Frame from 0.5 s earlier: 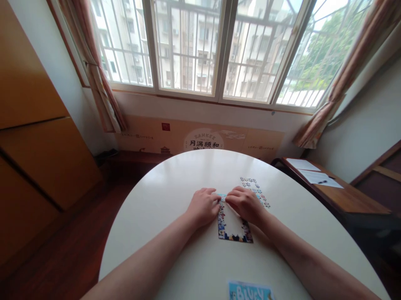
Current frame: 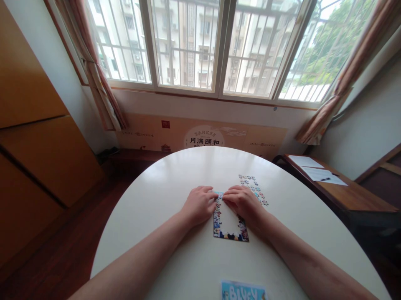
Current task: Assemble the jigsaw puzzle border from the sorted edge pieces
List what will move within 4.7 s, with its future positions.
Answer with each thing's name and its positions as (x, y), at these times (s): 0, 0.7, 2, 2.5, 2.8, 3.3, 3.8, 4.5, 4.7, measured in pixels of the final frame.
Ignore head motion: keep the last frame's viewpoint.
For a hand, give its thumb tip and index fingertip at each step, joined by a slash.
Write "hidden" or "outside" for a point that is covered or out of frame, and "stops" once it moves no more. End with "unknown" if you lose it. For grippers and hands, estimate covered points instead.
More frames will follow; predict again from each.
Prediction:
small jigsaw piece: (266, 203) (266, 203) (266, 203) (266, 203) (266, 203) (266, 203) (266, 203) (268, 214) (270, 213)
left hand: (216, 203)/(219, 197) (215, 203)/(218, 197) (217, 198)/(217, 188) (214, 191)/(213, 185) (214, 191)/(214, 186) (204, 180)/(206, 197) (201, 183)/(201, 198) (202, 181)/(203, 195) (205, 182)/(206, 195)
right hand: (225, 200)/(222, 203) (230, 197)/(223, 195) (275, 184)/(266, 178) (280, 189)/(272, 181) (278, 191)/(269, 183) (282, 197)/(275, 195) (276, 204)/(268, 206) (271, 214)/(269, 216) (272, 214)/(268, 212)

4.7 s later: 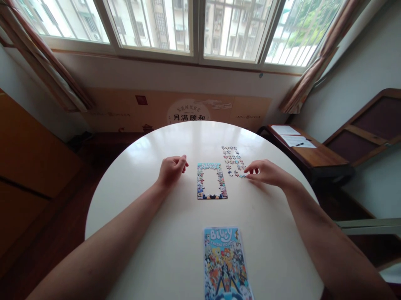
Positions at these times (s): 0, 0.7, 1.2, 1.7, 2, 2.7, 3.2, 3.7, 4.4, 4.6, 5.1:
small jigsaw piece: (244, 176) (241, 178) (238, 176) (209, 181) (207, 173) (205, 168) (202, 171) (202, 171) (205, 171) hidden hidden
left hand: (185, 157)/(187, 169) (187, 158)/(188, 169) (196, 165)/(196, 172) (209, 178)/(211, 181) (204, 172)/(204, 179) (193, 167)/(195, 162) (197, 173)/(199, 170) (197, 173)/(199, 170) (204, 179)/(206, 170) stops
right hand: (247, 177)/(245, 176) (244, 179)/(242, 180) (240, 178)/(240, 179) (213, 181)/(214, 179) (208, 173)/(208, 173) (207, 168)/(204, 170) (205, 172)/(202, 174) (205, 172)/(202, 174) (244, 149)/(236, 148) (255, 147)/(246, 147) (244, 158)/(238, 159)

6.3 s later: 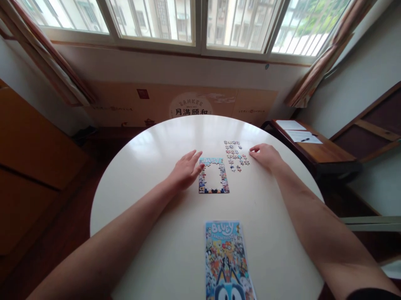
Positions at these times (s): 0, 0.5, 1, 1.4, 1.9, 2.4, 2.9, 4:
small jigsaw piece: (244, 157) (251, 155) (209, 162) (208, 162) (207, 164) stops
left hand: (203, 164)/(201, 152) (203, 167)/(203, 156) (203, 170)/(207, 163) stops
right hand: (251, 154)/(250, 151) (250, 155)/(251, 153) (212, 162)/(211, 161) (213, 161)/(211, 161) (212, 166)/(210, 166) stops

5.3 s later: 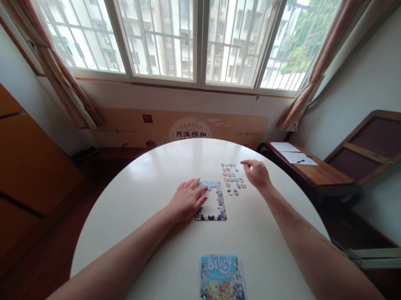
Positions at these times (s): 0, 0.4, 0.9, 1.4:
left hand: (206, 197)/(207, 189) (206, 197)/(209, 190) (204, 190)/(204, 177) (204, 188)/(202, 175)
right hand: (245, 166)/(239, 165) (236, 171)/(233, 171) stops

